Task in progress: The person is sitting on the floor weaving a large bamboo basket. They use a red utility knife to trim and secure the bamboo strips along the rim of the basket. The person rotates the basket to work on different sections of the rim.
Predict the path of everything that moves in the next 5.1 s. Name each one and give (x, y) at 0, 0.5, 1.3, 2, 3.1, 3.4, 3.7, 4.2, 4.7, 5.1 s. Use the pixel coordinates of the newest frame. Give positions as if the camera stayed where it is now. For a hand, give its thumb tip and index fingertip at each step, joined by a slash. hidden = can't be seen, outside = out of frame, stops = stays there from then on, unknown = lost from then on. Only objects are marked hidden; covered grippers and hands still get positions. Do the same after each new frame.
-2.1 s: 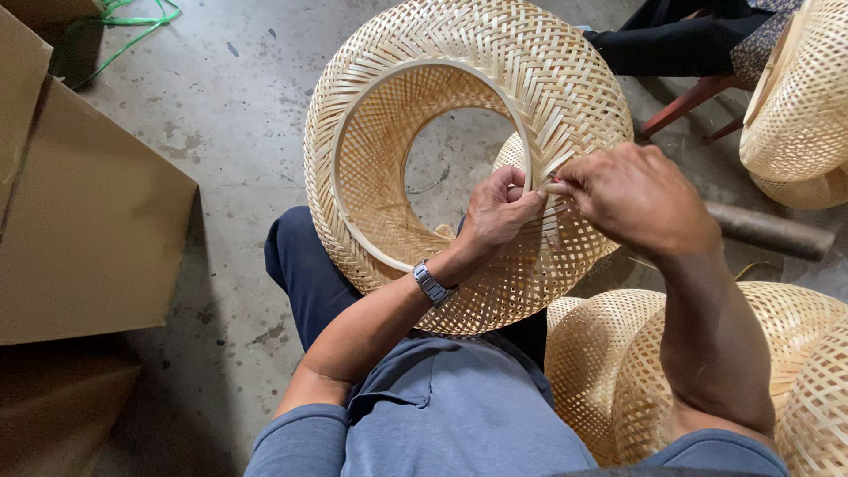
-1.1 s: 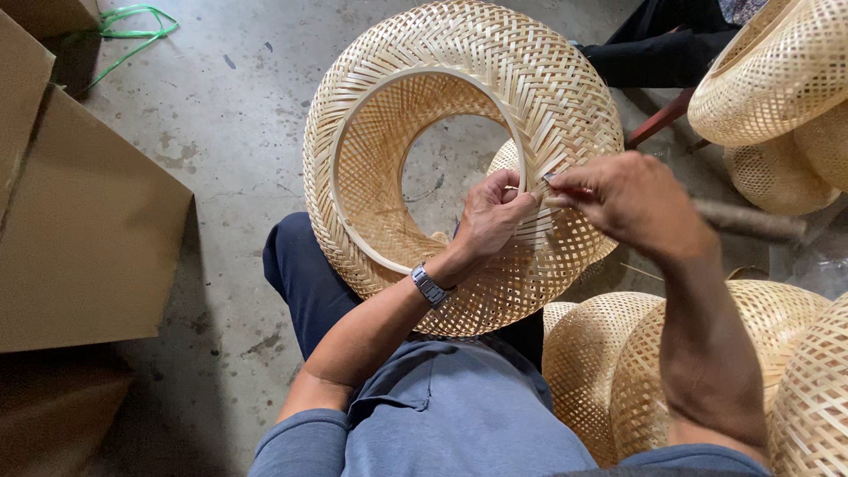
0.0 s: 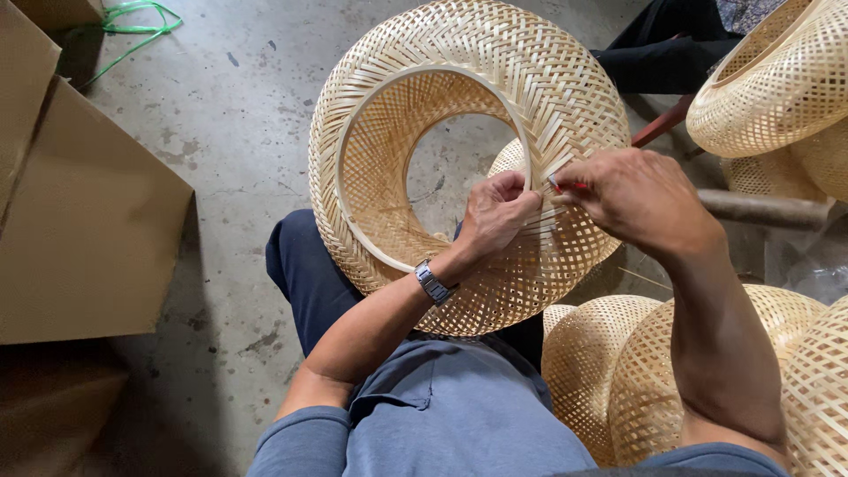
red utility knife with long dark handle: (570, 186) (559, 199) (562, 197) (574, 196) (563, 194) (563, 191) (563, 188) (582, 200) stops
left hand: (536, 196)/(543, 194) (540, 196)/(541, 197) (542, 197)/(541, 195) (540, 197)/(537, 201) (538, 196)/(531, 207) (537, 193)/(536, 201) (537, 192)/(535, 201) (539, 201)/(538, 201) (536, 202)/(540, 195) (536, 201)/(539, 194)
right hand: (564, 198)/(557, 187) (559, 216)/(565, 203) (569, 207)/(580, 209) (570, 208)/(566, 189) (558, 210)/(558, 190) (561, 202)/(555, 189) (558, 200)/(554, 185) (560, 213)/(568, 169) (557, 214)/(546, 175) (555, 213)/(548, 182)

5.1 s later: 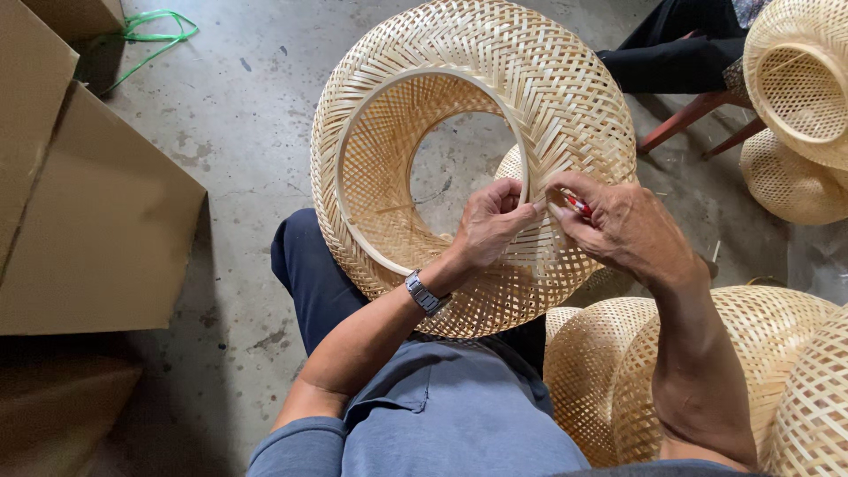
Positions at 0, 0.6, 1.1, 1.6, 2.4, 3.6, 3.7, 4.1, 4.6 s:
woven bamboo basket: (473, 168) (475, 167) (477, 169) (478, 167) (470, 170) (469, 163) (466, 165) (466, 168) (454, 164)
red utility knife with long dark handle: (578, 205) (573, 202) (666, 219) (631, 230) (649, 188) (637, 191) (640, 193) (600, 227) (607, 178)
left hand: (537, 205)/(541, 198) (536, 207)/(540, 198) (521, 205)/(541, 195) (502, 219)/(527, 184) (510, 198)/(530, 174) (511, 222)/(508, 159) (512, 221)/(510, 158) (514, 244)/(511, 162) (528, 220)/(522, 152)
right hand: (555, 217)/(548, 186) (556, 217)/(552, 188) (626, 200)/(643, 193) (615, 218)/(629, 181) (632, 172)/(619, 197) (644, 171)/(641, 148) (642, 182)/(646, 162) (593, 232)/(597, 209) (596, 182)/(606, 156)

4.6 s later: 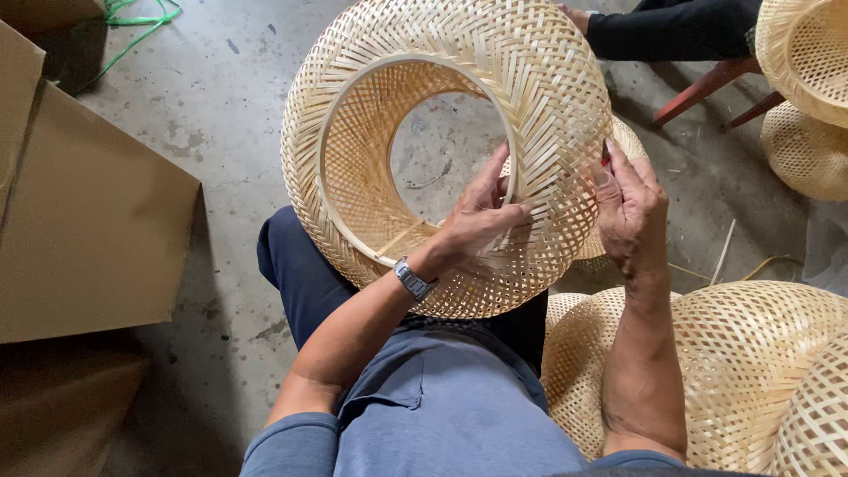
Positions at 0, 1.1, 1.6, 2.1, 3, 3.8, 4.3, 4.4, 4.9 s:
woven bamboo basket: (447, 152) (458, 166) (459, 160) (456, 163) stops
red utility knife with long dark handle: (607, 162) (627, 184) (624, 172) (572, 193) (550, 184) (574, 187) (547, 196) stops
left hand: (525, 209)/(518, 137) (509, 191)/(519, 144) (524, 198)/(531, 161) (528, 195)/(534, 189) (530, 196)/(536, 192) (530, 197)/(542, 179) stops
right hand: (595, 167)/(606, 139) (607, 160)/(610, 136) (624, 171)/(624, 142) (562, 204)/(574, 174) (548, 193)/(552, 183) (552, 198)/(556, 157) (546, 208)/(563, 199) (545, 209)/(560, 201) (543, 203)/(551, 193)

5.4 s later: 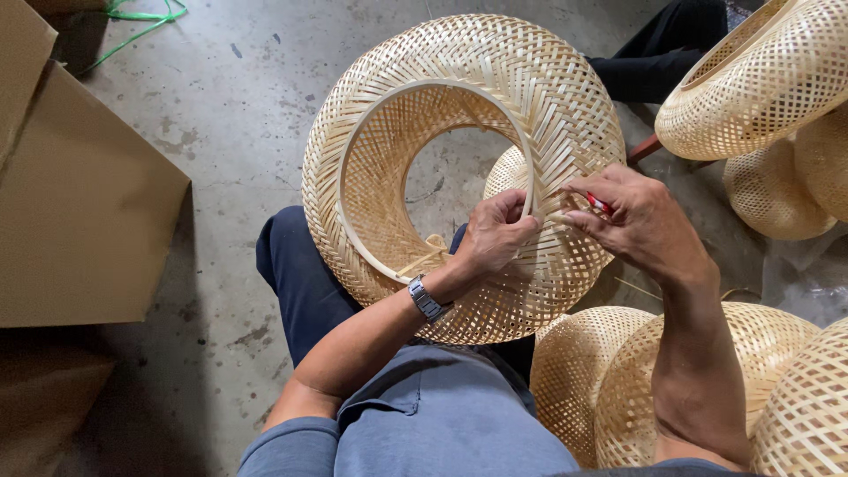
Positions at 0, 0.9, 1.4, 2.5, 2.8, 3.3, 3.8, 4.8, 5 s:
red utility knife with long dark handle: (598, 204) (593, 211) (588, 200) (647, 184) (654, 189) (622, 196) (594, 201) (574, 194) (574, 194)
left hand: (541, 216)/(547, 202) (538, 219)/(545, 198) (539, 219)/(545, 193) (525, 190)/(544, 167) (525, 193)/(543, 170) (532, 212)/(550, 188) (546, 205)/(555, 201) stops
right hand: (563, 220)/(563, 183) (564, 220)/(558, 187) (561, 214)/(561, 184) (626, 163)/(616, 158) (644, 171)/(638, 162) (610, 198)/(616, 165) (585, 212)/(592, 180) (573, 206)/(575, 186) (574, 203)/(575, 186)

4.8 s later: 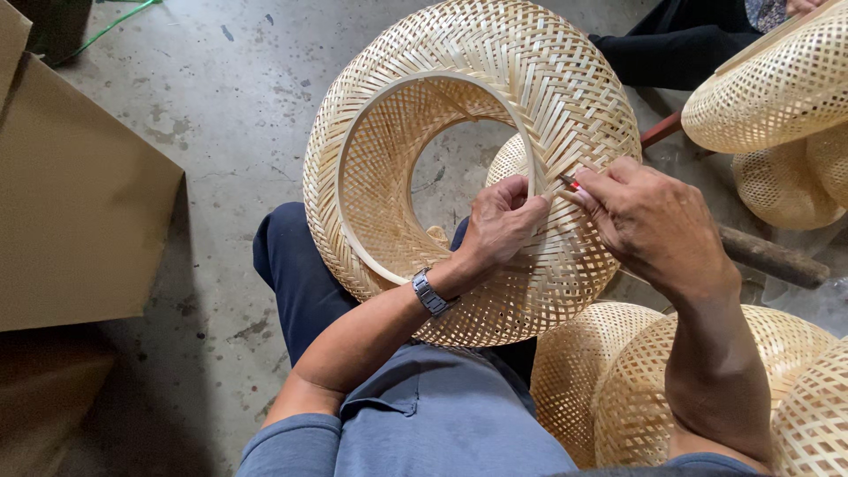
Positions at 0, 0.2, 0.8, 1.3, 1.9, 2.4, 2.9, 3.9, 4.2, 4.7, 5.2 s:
red utility knife with long dark handle: (575, 187) (576, 187) (572, 179) (565, 182) (563, 181) (566, 190) (570, 193) (564, 198) (572, 194) (564, 199) (563, 202)
left hand: (546, 197)/(553, 195) (547, 198)/(554, 196) (544, 192)/(551, 194) (541, 192)/(547, 170) (544, 191)/(555, 175) (549, 195)/(558, 178) (547, 203)/(555, 176) (538, 205)/(551, 170) (539, 206)/(551, 170) (541, 204)/(553, 168) (540, 206)/(556, 178)
right hand: (575, 199)/(576, 179) (575, 196)/(577, 179) (572, 186)/(582, 179) (565, 205)/(559, 176) (568, 192)/(562, 176) (568, 214)/(562, 186) (567, 214)/(566, 191) (574, 209)/(538, 161) (571, 212)/(564, 148) (578, 209)/(557, 152) (574, 213)/(543, 171)

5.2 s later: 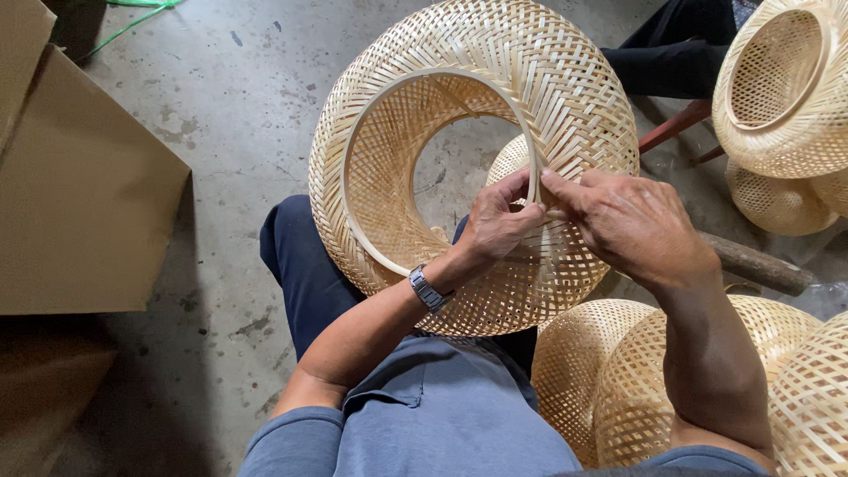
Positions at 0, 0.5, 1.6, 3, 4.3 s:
red utility knife with long dark handle: (564, 201) (587, 174) (580, 186) (653, 226) (591, 184)
left hand: (542, 206)/(557, 178) (540, 205)/(553, 172) (539, 208)/(553, 180) (534, 223)/(552, 169) (548, 189)/(549, 173)
right hand: (575, 212)/(545, 171) (575, 180)/(572, 140) (561, 201)/(553, 165) (629, 203)/(645, 184) (584, 201)/(593, 158)

